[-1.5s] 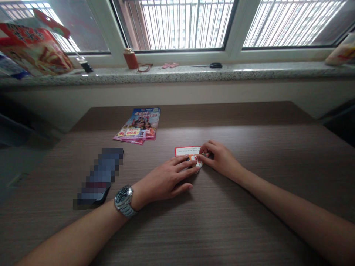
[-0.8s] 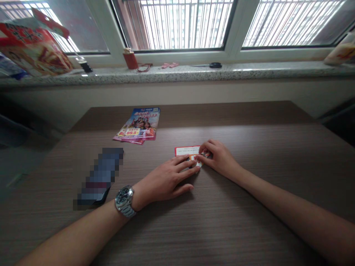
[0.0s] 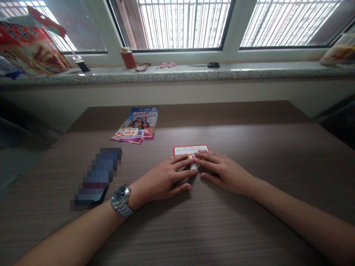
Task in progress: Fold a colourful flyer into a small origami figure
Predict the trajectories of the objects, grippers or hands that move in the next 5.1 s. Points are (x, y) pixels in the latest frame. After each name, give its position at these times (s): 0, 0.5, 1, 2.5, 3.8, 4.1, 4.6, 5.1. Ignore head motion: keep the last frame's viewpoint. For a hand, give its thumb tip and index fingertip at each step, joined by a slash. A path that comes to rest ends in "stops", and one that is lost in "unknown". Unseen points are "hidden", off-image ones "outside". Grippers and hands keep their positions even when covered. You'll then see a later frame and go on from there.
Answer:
left hand: (191, 188)/(200, 173) (189, 188)/(200, 174) (189, 188)/(199, 169) (196, 196)/(203, 173) (196, 194)/(202, 171) (195, 186)/(200, 166) (193, 185)/(201, 169) (194, 186)/(202, 169)
right hand: (203, 175)/(192, 161) (204, 176)/(193, 161) (204, 176)/(193, 161) (206, 159)/(208, 161) (206, 157)/(207, 159) (203, 161)/(205, 162) (201, 171)/(203, 172) (200, 174)/(201, 172)

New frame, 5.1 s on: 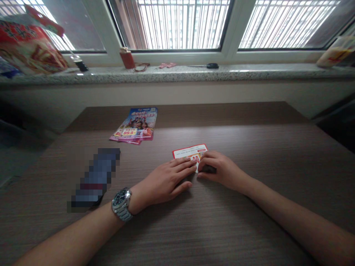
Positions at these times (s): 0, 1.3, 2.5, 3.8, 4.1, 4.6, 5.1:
left hand: (192, 186)/(201, 169) (191, 187)/(200, 171) (191, 190)/(201, 171) (188, 187)/(200, 170) (185, 183)/(194, 165) (183, 178)/(192, 161) (176, 162)/(181, 154)
right hand: (198, 174)/(200, 172) (212, 158)/(205, 154) (212, 171)/(202, 154) (203, 180)/(194, 158) (202, 181)/(194, 158) (204, 179)/(194, 161) (204, 179)/(194, 160)

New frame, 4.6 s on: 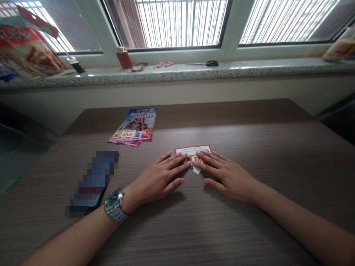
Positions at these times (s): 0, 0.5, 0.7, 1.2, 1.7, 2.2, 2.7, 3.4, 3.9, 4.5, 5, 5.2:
folded colourful flyer: (194, 157) (194, 156) (194, 156) (194, 157) (196, 159) (196, 162) (195, 164) stops
left hand: (183, 181)/(192, 164) (176, 165)/(181, 156) (176, 165)/(181, 156) (184, 177)/(193, 162) (185, 179)/(195, 166) (188, 179)/(195, 169) (184, 166)/(184, 151) (184, 166)/(184, 157) (184, 167)/(187, 154) (185, 167)/(189, 162) (185, 171)/(192, 164) (187, 174)/(194, 167)
right hand: (205, 182)/(194, 163) (204, 182)/(195, 163) (205, 183)/(195, 163) (205, 181)/(194, 164) (207, 169)/(197, 159) (205, 164)/(201, 159) (202, 165)/(198, 157) (201, 165)/(198, 150) (202, 165)/(200, 152) (200, 169)/(199, 165) (204, 176)/(196, 166) (204, 176)/(196, 168)

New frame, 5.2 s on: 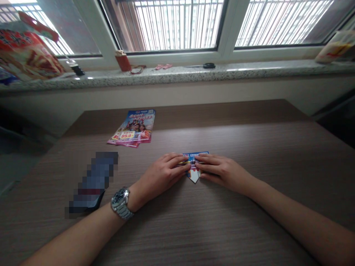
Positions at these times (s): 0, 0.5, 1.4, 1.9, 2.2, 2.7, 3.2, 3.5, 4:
folded colourful flyer: (193, 164) (193, 164) (194, 153) (194, 153) (194, 153) (194, 153) (193, 157) stops
left hand: (185, 174)/(193, 167) (185, 178)/(194, 169) (191, 170)/(196, 155) (191, 169)/(198, 155) (191, 169)/(198, 156) (191, 170)/(197, 156) (190, 166)/(193, 156) stops
right hand: (203, 176)/(194, 168) (204, 176)/(194, 168) (203, 164)/(194, 155) (204, 165)/(194, 156) (204, 165)/(195, 156) (201, 164)/(195, 152) (203, 169)/(194, 161) (203, 169)/(194, 160) (201, 166)/(192, 154)

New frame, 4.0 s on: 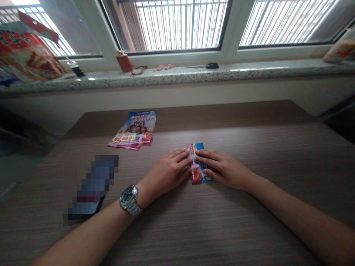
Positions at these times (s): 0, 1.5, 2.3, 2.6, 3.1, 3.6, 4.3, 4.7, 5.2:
right hand: (205, 171)/(195, 158) (205, 165)/(196, 161) (198, 158)/(200, 159) (198, 166)/(203, 168) (200, 178)/(204, 179) (202, 180)/(204, 180) (198, 160)/(200, 161) (198, 152)/(199, 154) (197, 146)/(198, 148)

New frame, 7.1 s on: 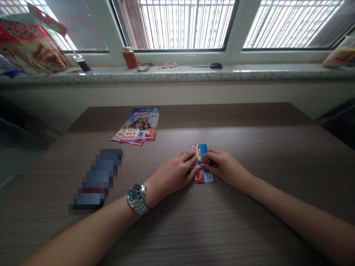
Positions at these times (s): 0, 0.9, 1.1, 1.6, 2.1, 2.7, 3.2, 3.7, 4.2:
left hand: (198, 170)/(202, 156) (197, 170)/(203, 157) (198, 170)/(203, 157) (196, 170)/(202, 157) (202, 178)/(205, 167) (202, 182)/(201, 166) (201, 180)/(204, 163) (197, 176)/(203, 163) (195, 170)/(201, 162)
right hand: (203, 165)/(205, 166) (204, 177)/(205, 176) (204, 178)/(205, 178) (208, 175)/(203, 167) (208, 174)/(203, 163) (209, 175)/(202, 163) (209, 174)/(201, 167) (212, 170)/(203, 164) (211, 170)/(203, 165)

